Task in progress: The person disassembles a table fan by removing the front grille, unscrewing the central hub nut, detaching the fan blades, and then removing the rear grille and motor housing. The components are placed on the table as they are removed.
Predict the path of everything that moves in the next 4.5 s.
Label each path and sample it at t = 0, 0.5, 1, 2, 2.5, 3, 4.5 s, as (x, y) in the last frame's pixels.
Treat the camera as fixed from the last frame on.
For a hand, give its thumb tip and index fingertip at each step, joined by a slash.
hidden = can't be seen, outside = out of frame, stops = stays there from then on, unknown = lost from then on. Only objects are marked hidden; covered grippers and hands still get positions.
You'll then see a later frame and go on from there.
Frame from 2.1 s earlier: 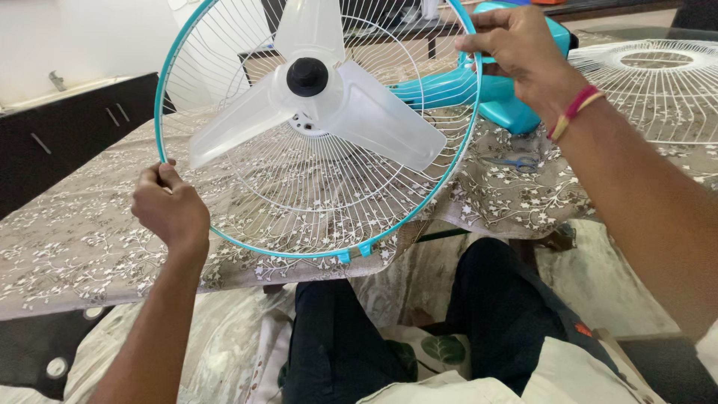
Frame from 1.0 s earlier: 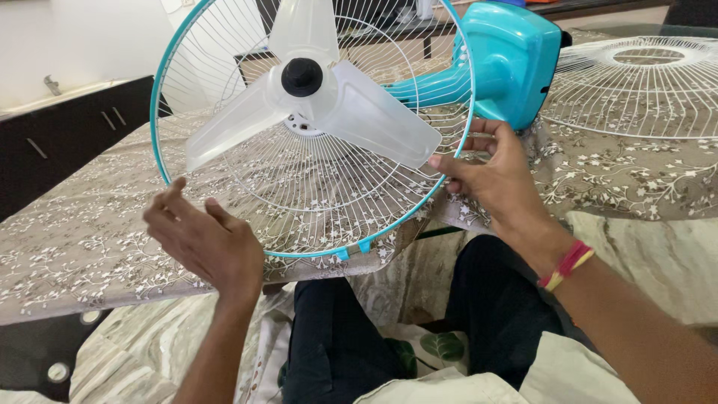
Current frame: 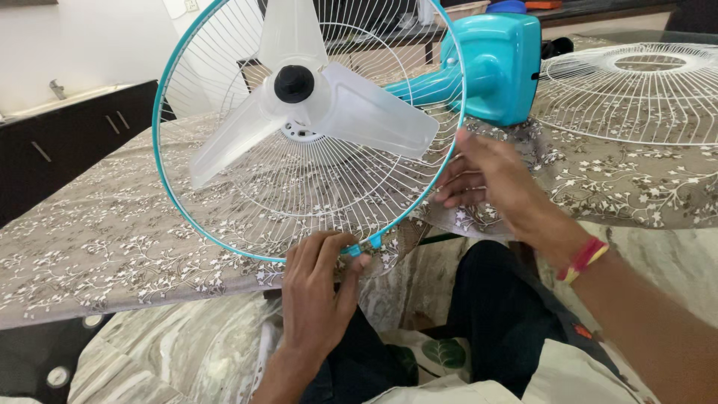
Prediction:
black hub nut: (294, 84) (294, 84) (304, 86) (299, 83) (306, 71) (306, 80) (301, 75)
left hand: (367, 257)/(354, 240) (337, 231)/(328, 225) (291, 130)/(266, 121) (312, 183)/(259, 125) (297, 164)/(260, 98) (272, 164)/(252, 92) (307, 158)/(257, 128)
right hand: (459, 138)/(445, 165) (507, 85)/(501, 92) (321, 77)/(332, 51) (283, 86)/(309, 63) (294, 74)/(321, 54) (302, 74)/(321, 48) (293, 83)/(321, 68)

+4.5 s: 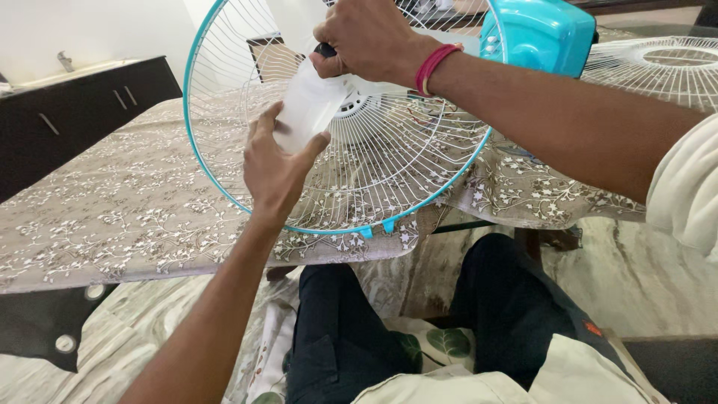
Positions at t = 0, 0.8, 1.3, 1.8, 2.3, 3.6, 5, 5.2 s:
translucent three-blade fan rotor: (322, 79) (320, 78) (329, 79) (337, 81) stops
left hand: (324, 138)/(275, 106) (401, 181)/(394, 129) (308, 113)/(263, 72) (346, 144)/(315, 128) (359, 151)/(332, 149) (329, 134)/(304, 98) (372, 168)/(361, 126) (380, 178)/(372, 137)
right hand: (313, 60)/(343, 46) (309, 56)/(352, 43) (332, 82)/(330, 36) (348, 75)/(350, 28) (349, 85)/(343, 38) (370, 88)/(359, 55) (356, 68)/(347, 33) (344, 75)/(325, 30)

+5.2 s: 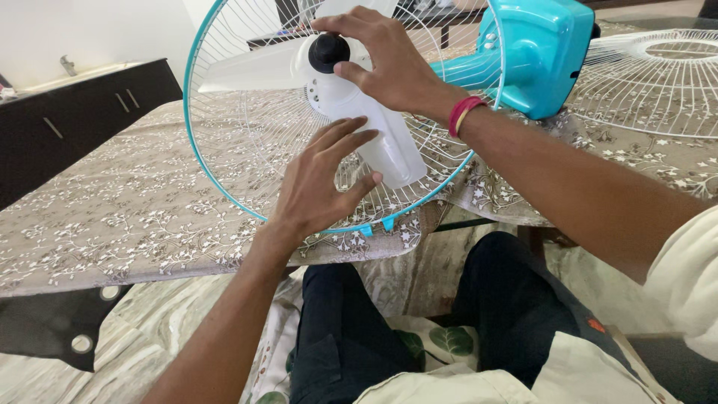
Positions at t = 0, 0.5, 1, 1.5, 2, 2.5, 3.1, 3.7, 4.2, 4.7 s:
left hand: (377, 176)/(369, 134) (320, 128)/(280, 62) (333, 150)/(309, 94) (320, 83)/(297, 47) (341, 85)/(305, 36) (333, 97)/(298, 40) (339, 97)/(305, 44) (339, 100)/(306, 46) (339, 100)/(305, 45) (338, 103)/(303, 52)
right hand: (340, 73)/(319, 27) (336, 76)/(325, 34) (332, 70)/(327, 33) (329, 67)/(334, 31) (337, 68)/(341, 36) (337, 77)/(352, 31) (346, 81)/(340, 24) (347, 82)/(337, 34) stops

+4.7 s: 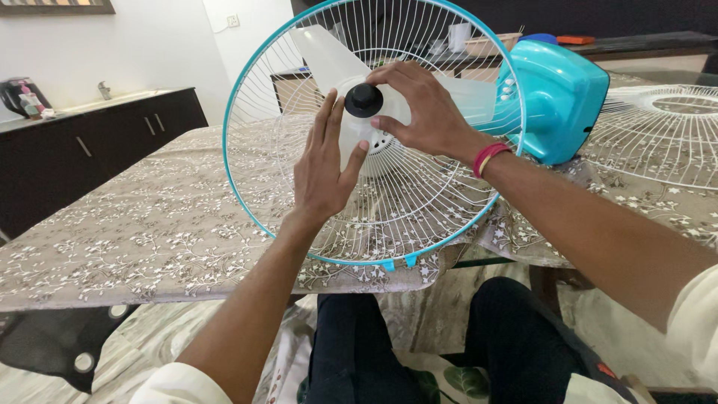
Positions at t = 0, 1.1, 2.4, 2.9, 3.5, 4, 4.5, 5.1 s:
black hub nut: (363, 100) (365, 98) (365, 101) (365, 102) (335, 119) (172, 173) (198, 207) (218, 191)
translucent three-blade fan rotor: (360, 118) (363, 119) (364, 121) (364, 120) (357, 97) stops
left hand: (364, 142)/(336, 96) (373, 157)/(343, 110) (370, 158)/(340, 106) (371, 160)/(340, 109) (357, 125)/(329, 92) (188, 176)/(164, 170) (213, 215)/(196, 208) (228, 199)/(229, 193)
right hand: (372, 127)/(371, 82) (374, 125)/(377, 85) (376, 127)/(367, 86) (373, 126)/(367, 89) (347, 142)/(340, 112) (367, 129)/(369, 98) (366, 131)/(365, 115) (368, 119)/(370, 98)

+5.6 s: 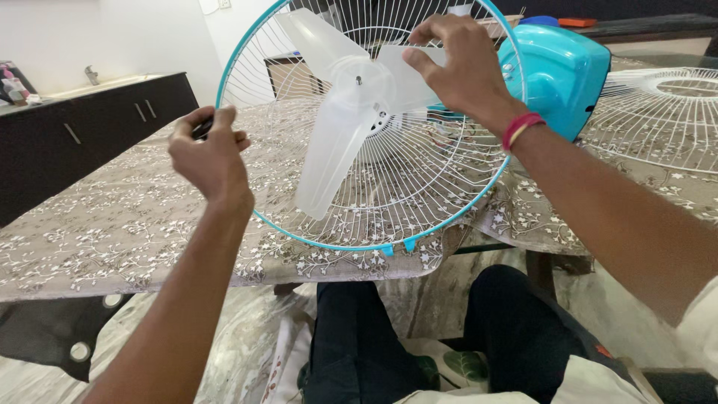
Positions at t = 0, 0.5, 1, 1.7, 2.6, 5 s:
black hub nut: (203, 128) (306, 138) (287, 128) (280, 148) (287, 151) (189, 177)
translucent three-blade fan rotor: (359, 84) (358, 86) (353, 69) (347, 93) (351, 99) (333, 119)
white wire front grille: (682, 112) (682, 112) (682, 112) (682, 112) (693, 117) (132, 129)
left hand: (230, 118)/(214, 115) (337, 141)/(307, 127) (329, 121)/(296, 116) (320, 138)/(286, 133) (323, 145)/(295, 138) (171, 123)/(181, 142)
right hand: (403, 55)/(415, 44) (356, 85)/(392, 62) (460, 31)/(465, 22) (669, 108)/(686, 79) (657, 117)/(690, 86) (265, 3)/(221, 19)

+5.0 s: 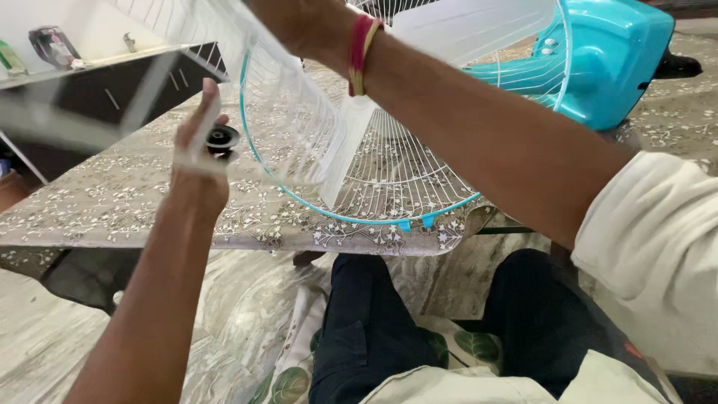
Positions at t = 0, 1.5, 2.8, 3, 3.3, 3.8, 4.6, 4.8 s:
black hub nut: (221, 140) (169, 231) (235, 161) (166, 144) hidden hidden (247, 174) (256, 176)
translucent three-blade fan rotor: (365, 84) (383, 61) outside outside (48, 43) (207, 127) (230, 147) (230, 147)
white wire front grille: (168, 84) (205, 158) (222, 155) stops
left hand: (204, 83)/(214, 105) (107, 193)/(138, 214) (217, 101)/(232, 114) (133, 86)/(167, 98) (41, 105)/(78, 95) (164, 153)/(172, 152) (270, 169)/(250, 147) (260, 154)/(244, 145)
right hand: outside (376, 42)/(375, 28) outside (404, 0)/outside (420, 4)/(434, 0) (414, 48)/(421, 24) (404, 96)/(405, 70) (412, 91)/(414, 68)

